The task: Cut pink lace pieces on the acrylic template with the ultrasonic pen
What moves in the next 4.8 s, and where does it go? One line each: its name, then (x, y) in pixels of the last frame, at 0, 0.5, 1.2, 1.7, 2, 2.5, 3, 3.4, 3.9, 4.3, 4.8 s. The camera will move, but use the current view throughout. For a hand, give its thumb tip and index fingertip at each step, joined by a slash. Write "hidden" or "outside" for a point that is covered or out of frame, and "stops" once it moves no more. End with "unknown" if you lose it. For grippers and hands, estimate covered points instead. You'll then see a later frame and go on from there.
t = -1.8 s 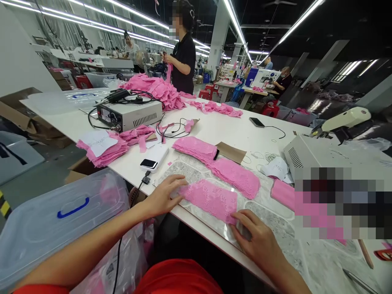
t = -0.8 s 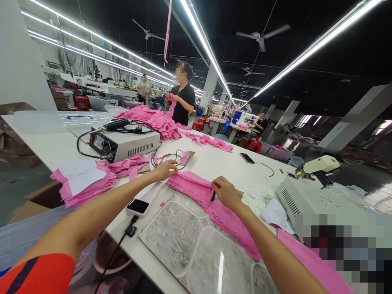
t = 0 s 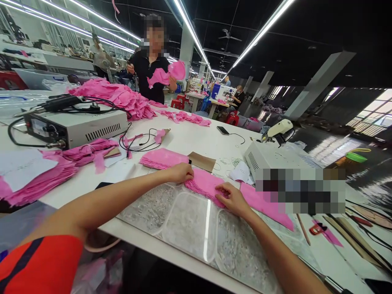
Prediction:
pink lace piece: (205, 183) (205, 182) (182, 211) (187, 214) stops
pink lace piece: hidden hidden hidden (202, 180) (201, 181) (200, 181) (200, 184) (222, 184) (258, 241) (266, 251) (262, 252)
left hand: (196, 180)/(198, 175) (198, 177)/(199, 171) (159, 207)/(156, 214) (191, 181)/(192, 177) (191, 182)/(192, 177) (192, 179)/(193, 175) (195, 177)/(193, 173) (222, 188)/(212, 183) (228, 233)/(231, 233) (237, 244)/(237, 242) (251, 195)/(249, 189)
right hand: (217, 194)/(215, 190) (208, 188)/(210, 184) (204, 235)/(192, 234) (205, 190)/(201, 190) (206, 190)/(202, 191) (205, 189)/(203, 190) (200, 174)/(198, 175) (231, 170)/(231, 170) (291, 257)/(292, 268) (303, 281)/(304, 284) (276, 212)/(271, 214)

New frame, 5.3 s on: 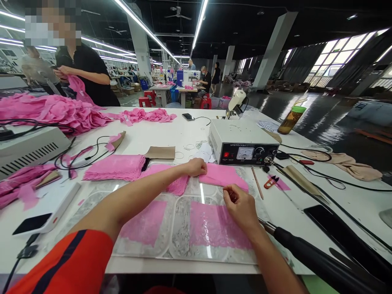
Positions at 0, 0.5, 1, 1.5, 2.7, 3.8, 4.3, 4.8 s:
plain pink lining piece: (223, 176) (216, 174) (213, 214) (215, 227) (215, 225) (228, 228) (210, 215) (210, 213)
plain pink lining piece: hidden hidden (213, 216) (216, 229) (215, 227) (228, 230) hidden hidden
left hand: (208, 174)/(207, 170) (211, 172)/(209, 170) (199, 216)/(198, 220) (195, 230)/(196, 238) (190, 238)/(189, 244) (209, 234)/(208, 238) (249, 243)/(247, 246) (248, 240)/(249, 246)
right hand: (224, 190)/(223, 192) (222, 185)/(223, 177) (234, 219)/(227, 218) (237, 244)/(231, 239) (239, 244)/(232, 239) (266, 253)/(255, 242) (272, 253)/(265, 246) (269, 256)/(264, 246)

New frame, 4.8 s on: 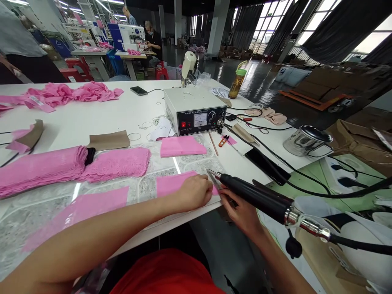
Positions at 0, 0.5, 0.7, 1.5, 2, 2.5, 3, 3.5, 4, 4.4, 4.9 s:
left hand: (206, 192)/(208, 196) (205, 189)/(207, 197) (205, 189)/(206, 197) (207, 189)/(209, 195) (208, 189)/(208, 197) (208, 187)/(209, 193) (207, 187)/(207, 195) (206, 187)/(207, 194) (211, 190)/(213, 193) (207, 184)/(208, 190) (183, 166)/(181, 170)
right hand: (222, 196)/(218, 191) (222, 195)/(218, 193) (222, 195)/(218, 195) (220, 195)/(217, 193) (221, 198)/(215, 193) (220, 197)/(214, 193) (218, 192)/(215, 190) (217, 190)/(215, 193) (216, 190)/(214, 193) (219, 192)/(219, 195) (217, 197)/(216, 194)

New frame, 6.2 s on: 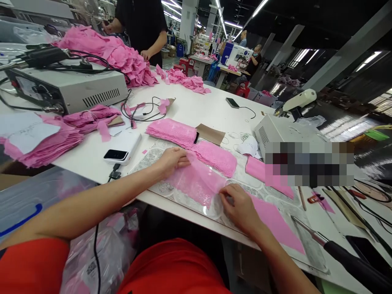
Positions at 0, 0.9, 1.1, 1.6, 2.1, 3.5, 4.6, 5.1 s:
plain pink lining piece: (201, 177) (194, 184) (197, 184) (197, 182) (189, 169) stops
plain pink lining piece: (273, 222) (273, 222) (273, 222) (273, 222) (273, 222) (256, 212) (262, 212) (262, 212)
left hand: (191, 152)/(184, 154) (183, 184)/(191, 176) (187, 182)/(194, 173) (183, 184)/(194, 172) (183, 194)/(195, 181) (246, 185)/(243, 188) (282, 240)/(293, 229) (282, 242)/(296, 228)
right hand: (222, 193)/(221, 197) (212, 201)/(206, 200) (217, 204)/(210, 201) (219, 209)/(210, 201) (217, 211)/(209, 209) (299, 240)/(301, 230) (317, 253)/(318, 242) (319, 253)/(315, 242)

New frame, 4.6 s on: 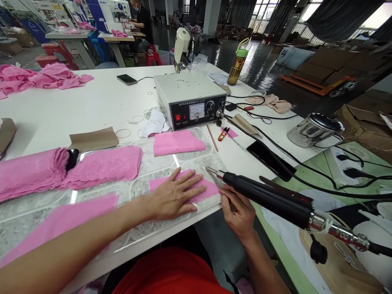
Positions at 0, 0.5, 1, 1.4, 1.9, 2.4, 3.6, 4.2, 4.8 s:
black ultrasonic pen: (269, 198) (269, 198) (266, 196) (302, 194) (320, 205) (312, 201) (233, 224) (218, 223) (196, 230)
right hand: (224, 195)/(219, 189) (224, 195)/(218, 189) (239, 188)/(257, 170) (285, 180)/(278, 169) (288, 195)/(280, 187) (279, 191)/(273, 185) (232, 220)/(216, 196) (214, 222)/(199, 202) (195, 231)/(179, 210)

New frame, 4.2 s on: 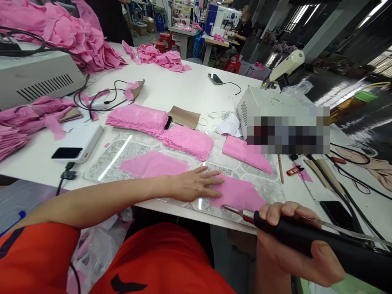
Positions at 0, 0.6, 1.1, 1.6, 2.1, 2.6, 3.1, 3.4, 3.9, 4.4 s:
black ultrasonic pen: (328, 245) (307, 235) (306, 233) (299, 233) (300, 232) (267, 223) (254, 214) (251, 213) (249, 211) (248, 208)
left hand: (202, 192)/(220, 196) (202, 192)/(221, 198) (205, 193)/(220, 197) (203, 191)/(221, 195) (176, 180)/(191, 184) (160, 197)/(175, 191) (159, 205)/(175, 196) (157, 209)/(175, 198) stops
right hand: (318, 242)/(300, 215) (296, 234)/(278, 208) (284, 228)/(274, 213) (285, 230)/(276, 212) (283, 227)/(274, 209) (259, 224)/(250, 203) (234, 210)/(227, 193) (231, 210)/(222, 193) (224, 208)/(217, 191) (222, 207)/(216, 191)

